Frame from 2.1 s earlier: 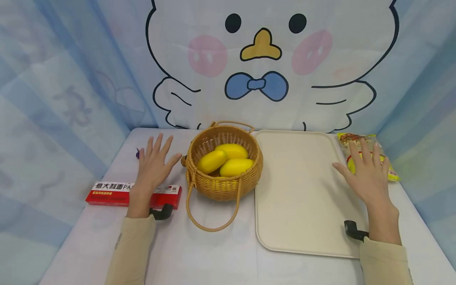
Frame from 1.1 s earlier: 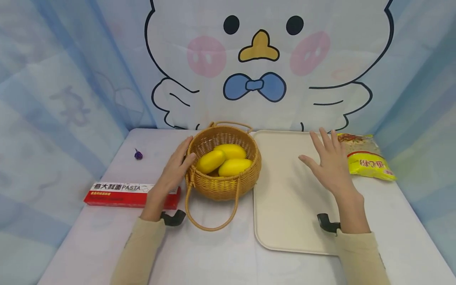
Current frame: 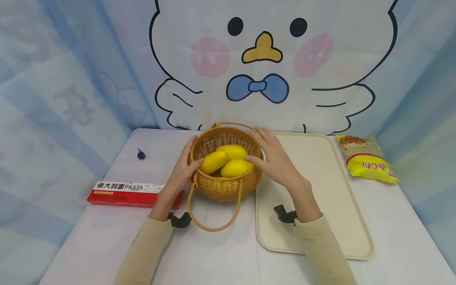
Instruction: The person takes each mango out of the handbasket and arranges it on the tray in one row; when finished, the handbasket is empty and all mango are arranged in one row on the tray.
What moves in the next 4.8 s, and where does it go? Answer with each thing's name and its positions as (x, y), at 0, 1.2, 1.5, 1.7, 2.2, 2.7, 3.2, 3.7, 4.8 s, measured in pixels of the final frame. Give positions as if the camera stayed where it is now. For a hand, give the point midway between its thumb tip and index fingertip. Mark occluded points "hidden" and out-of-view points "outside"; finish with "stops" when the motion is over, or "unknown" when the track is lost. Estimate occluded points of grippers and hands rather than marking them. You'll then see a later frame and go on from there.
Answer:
yellow mango: (213, 162) (213, 162) (212, 162) (212, 163) (212, 166) (213, 163) (215, 159) (217, 151) (261, 128)
right hand: (249, 144) (215, 154) (213, 158) (213, 161) (212, 163) (214, 160) (216, 156) (220, 150) (264, 130)

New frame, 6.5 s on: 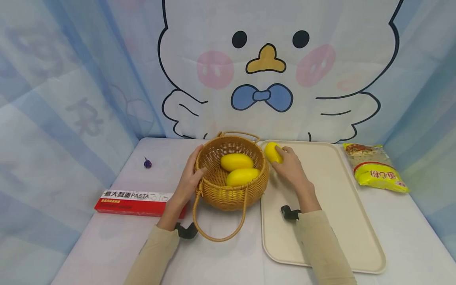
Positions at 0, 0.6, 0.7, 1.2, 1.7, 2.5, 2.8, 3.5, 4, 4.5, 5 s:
yellow mango: (243, 177) (243, 177) (243, 177) (243, 177) (243, 177) (243, 177) (243, 177) (243, 177) (233, 180) (231, 182) (227, 182)
right hand: (276, 153) (276, 153) (276, 152) (278, 147) (271, 142) (248, 152) (238, 160) (225, 170) (224, 179) stops

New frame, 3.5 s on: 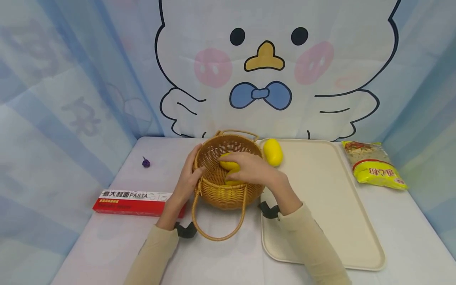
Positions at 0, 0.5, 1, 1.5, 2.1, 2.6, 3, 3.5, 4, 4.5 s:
yellow mango: (236, 178) (231, 179) (230, 181) (227, 181) (233, 180) (233, 180) (232, 179) (226, 173) (224, 161) (224, 148)
right hand: (224, 169) (223, 177) (224, 180) (225, 178) (232, 176) (234, 177) (232, 176) (227, 169) (225, 158) (225, 146)

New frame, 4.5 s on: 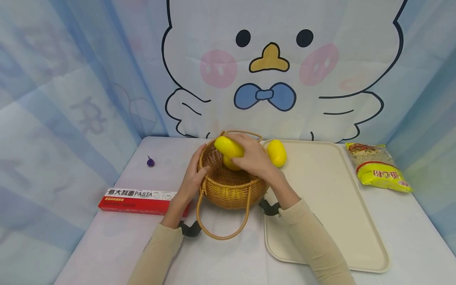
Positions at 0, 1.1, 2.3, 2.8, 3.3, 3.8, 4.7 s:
yellow mango: (229, 147) (258, 135) (293, 135) (302, 142) (299, 151) stops
right hand: (230, 146) (258, 131) (295, 131) (304, 136) (302, 144) stops

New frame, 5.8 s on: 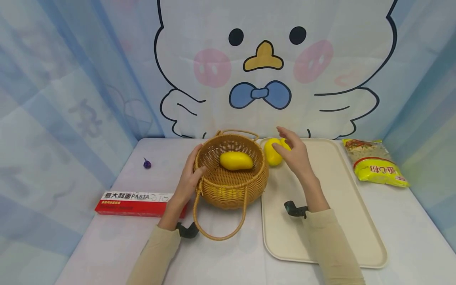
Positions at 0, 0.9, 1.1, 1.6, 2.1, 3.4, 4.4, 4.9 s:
yellow mango: (236, 161) (236, 161) (236, 161) (236, 161) (233, 160) (234, 168) (227, 167) (223, 159)
right hand: (276, 136) (240, 149) (234, 151) (227, 152) (229, 154) (233, 163) (227, 164) (225, 155)

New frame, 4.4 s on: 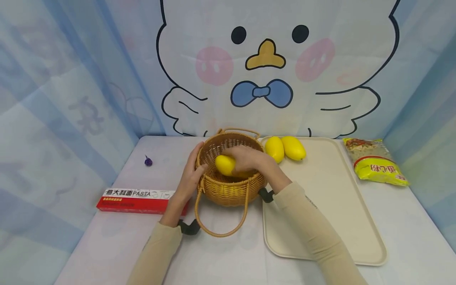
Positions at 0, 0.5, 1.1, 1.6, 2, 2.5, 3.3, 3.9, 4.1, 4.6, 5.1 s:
yellow mango: (229, 165) (225, 157) (228, 144) (235, 133) (247, 133) (272, 129) (305, 132) (316, 138) (315, 142) (311, 147) (312, 148)
right hand: (229, 162) (226, 154) (228, 141) (235, 132) (248, 130) (274, 126) (307, 129) (320, 135) (319, 138) stops

